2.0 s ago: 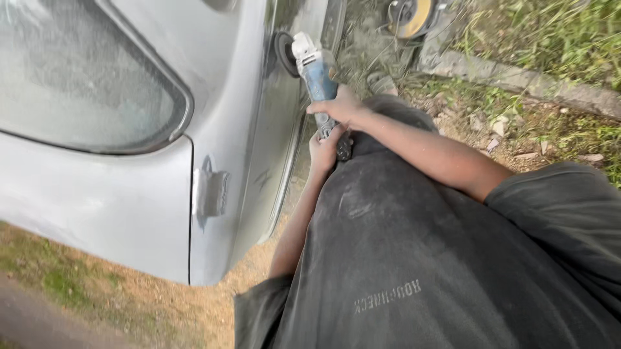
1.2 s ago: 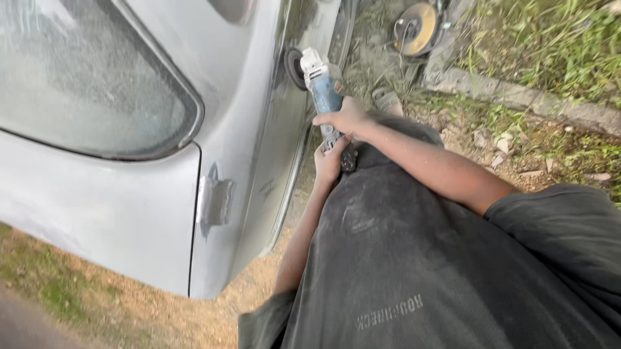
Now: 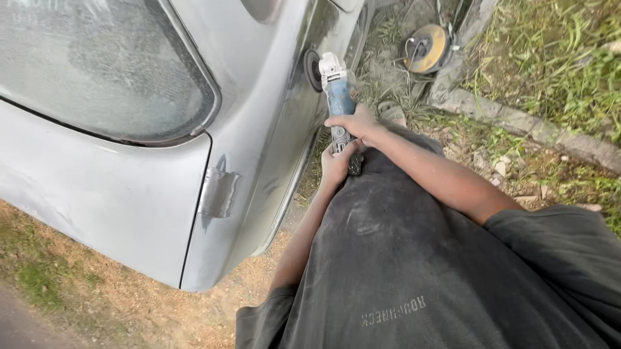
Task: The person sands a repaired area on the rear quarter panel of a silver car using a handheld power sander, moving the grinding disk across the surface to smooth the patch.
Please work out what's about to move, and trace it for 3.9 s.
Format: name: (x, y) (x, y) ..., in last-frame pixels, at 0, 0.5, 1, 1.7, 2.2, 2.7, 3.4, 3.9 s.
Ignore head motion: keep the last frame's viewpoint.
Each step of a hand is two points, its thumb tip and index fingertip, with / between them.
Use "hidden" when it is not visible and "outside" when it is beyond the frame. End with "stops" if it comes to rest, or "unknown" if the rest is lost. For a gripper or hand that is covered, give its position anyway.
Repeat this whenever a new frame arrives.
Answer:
blue and white angle grinder: (338, 94) (342, 98) (343, 101) (347, 94) (354, 104) (354, 97) (343, 115) (340, 98)
left hand: (358, 144)/(352, 149) (369, 141)/(360, 145) (372, 142)/(364, 149) (378, 136)/(368, 142) (376, 138)/(367, 145) (378, 142)/(367, 145) (369, 140)/(345, 133) (366, 123)/(343, 117)
right hand: (321, 124)/(341, 115) (324, 121)/(339, 116) (323, 130)/(341, 125) (334, 121)/(347, 115) (334, 93)/(342, 101) (335, 95)/(341, 96) (333, 137)/(345, 114) (327, 117)/(342, 99)

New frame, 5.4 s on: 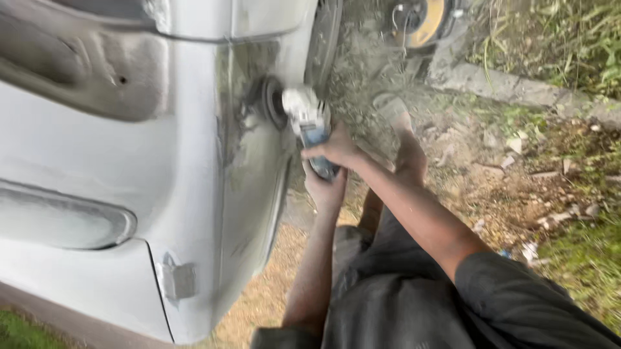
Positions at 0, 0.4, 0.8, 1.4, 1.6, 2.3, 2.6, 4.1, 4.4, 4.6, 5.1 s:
blue and white angle grinder: (311, 128) (307, 138) (310, 121) (301, 132) (294, 151) (309, 135) (324, 185) (381, 220) (362, 232) (352, 241) (343, 228)
left hand: (347, 158)/(313, 148) (347, 160)/(307, 149) (346, 158)/(313, 146) (343, 161)/(311, 153) (344, 168)/(314, 159) (360, 173)/(335, 162) (369, 225)/(347, 212) (470, 220)/(425, 199) (434, 243)/(400, 219) (414, 256)/(384, 232) (393, 252)/(369, 234)
right hand: (288, 153)/(310, 123) (292, 165)/(300, 132) (292, 153)/(310, 121) (286, 164)/(295, 128) (291, 181)/(292, 144) (299, 170)/(310, 133) (317, 227)/(321, 188) (406, 273)/(394, 236) (375, 283)/(370, 247) (363, 286)/(358, 252) (342, 270)/(346, 232)

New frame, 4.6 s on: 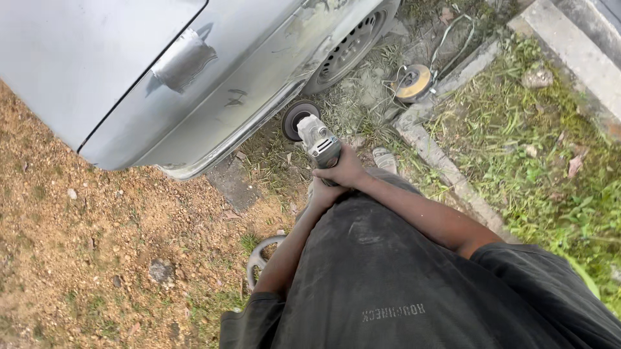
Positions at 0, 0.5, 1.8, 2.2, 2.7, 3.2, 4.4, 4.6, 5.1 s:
blue and white angle grinder: (322, 145) (323, 131) (318, 84) (322, 76) (322, 79) (324, 77) (331, 66) stops
left hand: (356, 184)/(339, 166) (347, 168)/(332, 156) (334, 119)/(318, 112) (337, 112)/(320, 104) (335, 117)/(319, 108) (337, 118)/(322, 109) (344, 108)/(328, 100) stops
right hand: (317, 173)/(326, 150) (307, 155)/(323, 136) (306, 106)/(309, 95) (307, 96)/(314, 89) (308, 102)/(313, 92) (312, 98)/(316, 92) (317, 88)/(322, 79) stops

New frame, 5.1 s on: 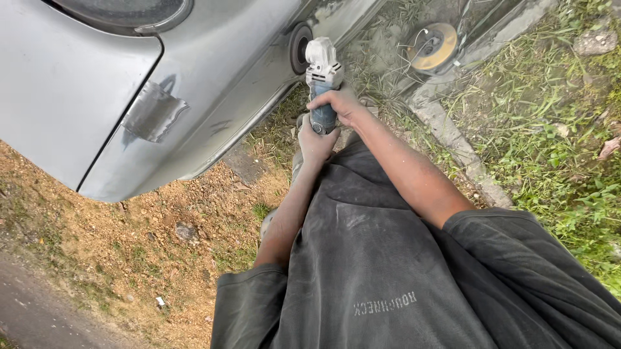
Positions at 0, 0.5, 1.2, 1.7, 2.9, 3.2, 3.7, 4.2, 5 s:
blue and white angle grinder: (322, 78) (325, 75) (319, 81) (322, 78) (332, 67) (322, 77) (326, 73) (332, 64) (317, 90)
left hand: (336, 128)/(319, 119) (335, 127)/(318, 114) (335, 130)/(316, 119) (340, 128)/(323, 118) (348, 123)/(330, 111) (345, 127)/(329, 119) (353, 125)/(337, 116) (357, 118)/(338, 110) (342, 133)/(325, 124)
right hand: (306, 111)/(313, 89) (306, 103)/(314, 91) (303, 109)/(311, 91) (301, 107)/(314, 87) (310, 96)/(321, 79) (306, 104)/(320, 91) (312, 105)/(321, 84) (317, 93)/(327, 78) (302, 120)/(311, 98)

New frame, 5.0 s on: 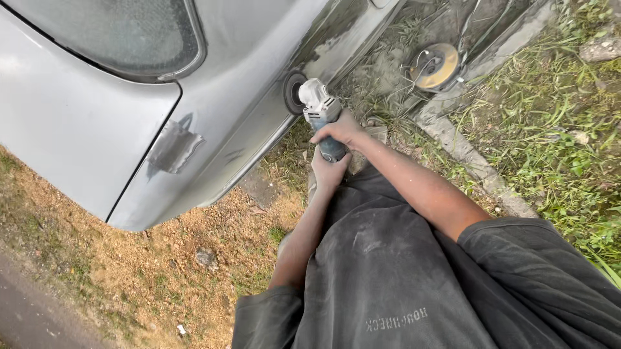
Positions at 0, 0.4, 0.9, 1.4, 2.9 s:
left hand: (349, 153)/(332, 146) (346, 154)/(330, 144) (341, 157)/(321, 147) (339, 155)/(317, 144) (341, 148)/(318, 136)
right hand: (309, 143)/(317, 122) (311, 135)/(320, 117) (303, 146)/(316, 125) (297, 144)/(315, 120) (296, 139)/(308, 116)

